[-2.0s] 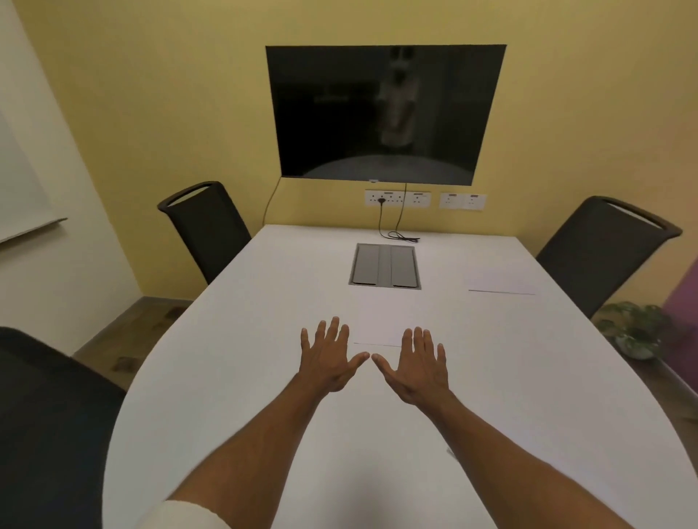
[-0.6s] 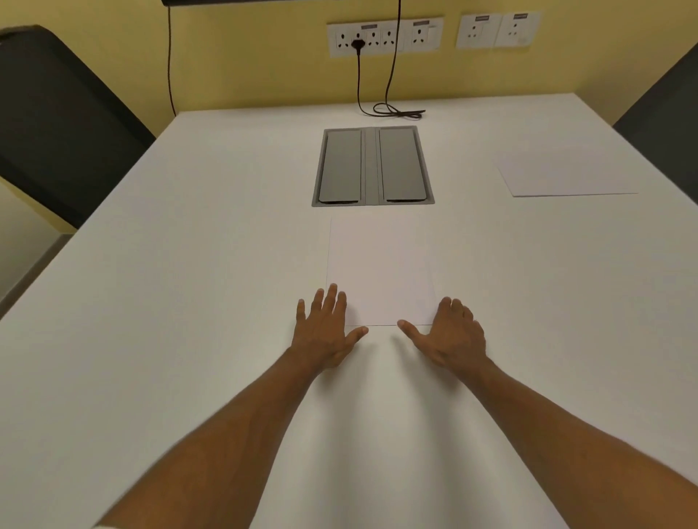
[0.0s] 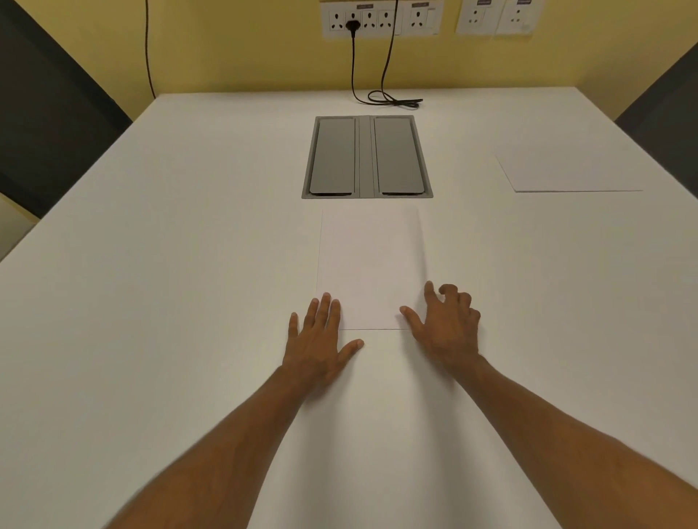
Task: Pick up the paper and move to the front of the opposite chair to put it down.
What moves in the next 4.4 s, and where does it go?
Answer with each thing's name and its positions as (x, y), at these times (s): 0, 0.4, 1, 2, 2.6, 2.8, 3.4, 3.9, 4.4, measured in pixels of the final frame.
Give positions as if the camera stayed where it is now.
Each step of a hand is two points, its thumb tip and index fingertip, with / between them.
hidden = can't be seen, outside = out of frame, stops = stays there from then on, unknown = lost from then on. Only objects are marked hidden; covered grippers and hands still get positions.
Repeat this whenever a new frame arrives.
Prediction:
white paper sheet: (372, 265) (374, 266) (372, 273) outside hidden hidden hidden outside outside
left hand: (360, 338)/(333, 297) (363, 338)/(332, 299) (311, 314)/(308, 321) unknown
right hand: (409, 304)/(431, 282) (430, 299)/(434, 290) (448, 325)/(452, 313) outside unknown

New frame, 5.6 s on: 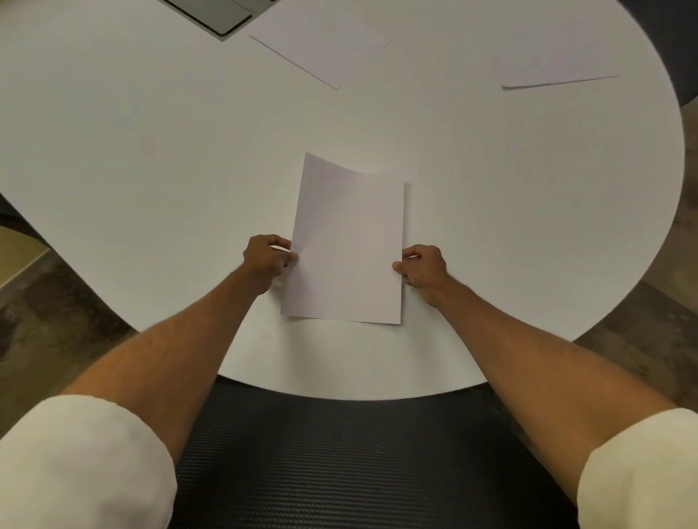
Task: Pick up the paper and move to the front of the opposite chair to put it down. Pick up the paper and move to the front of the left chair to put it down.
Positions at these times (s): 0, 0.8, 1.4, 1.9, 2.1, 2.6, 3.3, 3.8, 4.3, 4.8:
left hand: (298, 262)/(294, 252) (294, 268)/(288, 258) (294, 267)/(284, 259) (269, 231)/(250, 225) (274, 217)/(242, 191) (357, 162)/(294, 93) outside/(673, 58) outside/(658, 12) outside outside
right hand: (393, 268)/(398, 260) (392, 271)/(401, 261) (395, 268)/(406, 261) (387, 233)/(413, 224) (373, 218)/(412, 188) (438, 175)/(506, 94) outside outside outside outside

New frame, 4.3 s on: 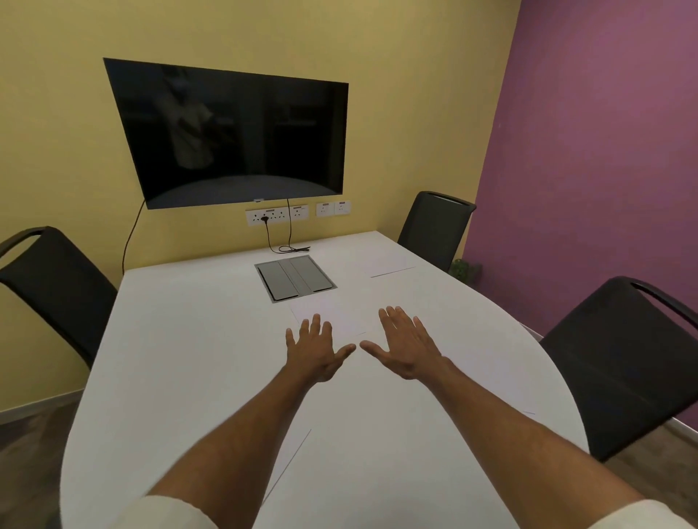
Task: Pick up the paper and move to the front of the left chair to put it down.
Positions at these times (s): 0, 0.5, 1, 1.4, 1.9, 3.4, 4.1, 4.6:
white paper sheet: (329, 315) (329, 315) (329, 315) (329, 315) (329, 315) (327, 322) (304, 337) (152, 447)
left hand: (353, 343)/(326, 319) (370, 321)/(341, 304) (358, 315)/(331, 305) (338, 318)/(316, 309) (334, 329)/(315, 321) (302, 329)/(304, 328) (278, 361)/(267, 364) outside
right hand: (365, 340)/(383, 308) (383, 311)/(391, 286) (374, 303)/(373, 285) (349, 304)/(349, 293) (337, 321)/(347, 312) (358, 317)/(357, 313) (349, 325)/(350, 318) (252, 396)/(243, 386)

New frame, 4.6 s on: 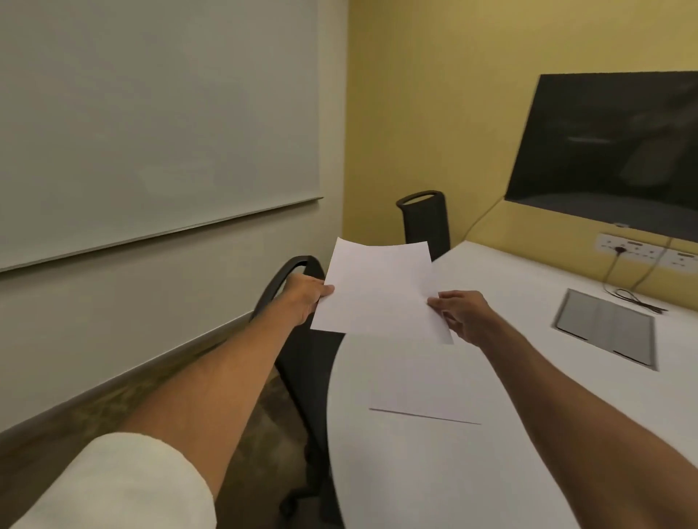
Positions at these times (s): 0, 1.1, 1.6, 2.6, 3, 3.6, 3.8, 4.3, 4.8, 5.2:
white paper sheet: (381, 291) (247, 252) (288, 223) (345, 196) (384, 188) (436, 188) (447, 194) (474, 209) (486, 225) (484, 246)
left hand: (334, 293)/(330, 290) (208, 251)/(206, 252) (257, 220)/(257, 221) (326, 191)/(324, 190) (368, 182)/(366, 180) (426, 181)/(424, 180) (441, 185)/(442, 186) (468, 200)/(473, 203) (486, 221)/(489, 219) (485, 243)/(488, 240)
right hand: (428, 303)/(432, 301) (272, 251)/(277, 250) (304, 223)/(311, 224) (351, 196)/(357, 198) (390, 190)/(394, 192) (434, 195)/(437, 196) (444, 201)/(446, 199) (469, 217)/(471, 217) (475, 237)/(477, 236) (470, 258)/(472, 256)

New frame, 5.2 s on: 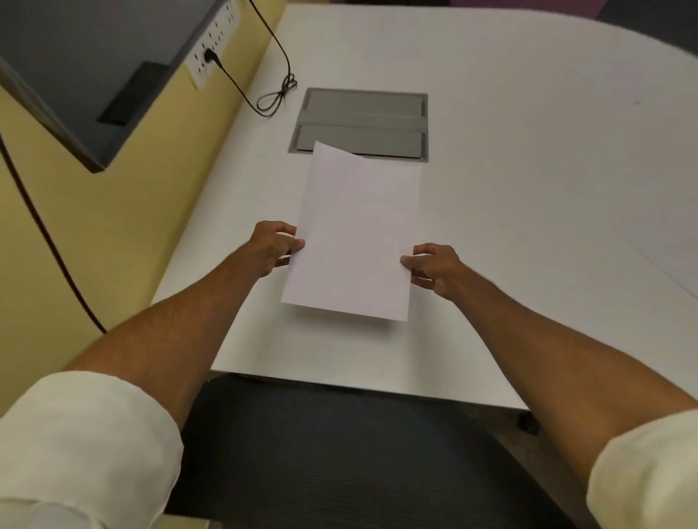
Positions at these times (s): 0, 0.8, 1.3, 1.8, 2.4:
white paper sheet: (354, 235) (352, 263) (346, 264) stops
left hand: (303, 246)/(299, 236) (311, 273)/(308, 265) (306, 277)/(301, 270) (303, 282)/(294, 272) (304, 280)/(293, 271)
right hand: (400, 263)/(409, 255) (388, 285)/(394, 278) stops

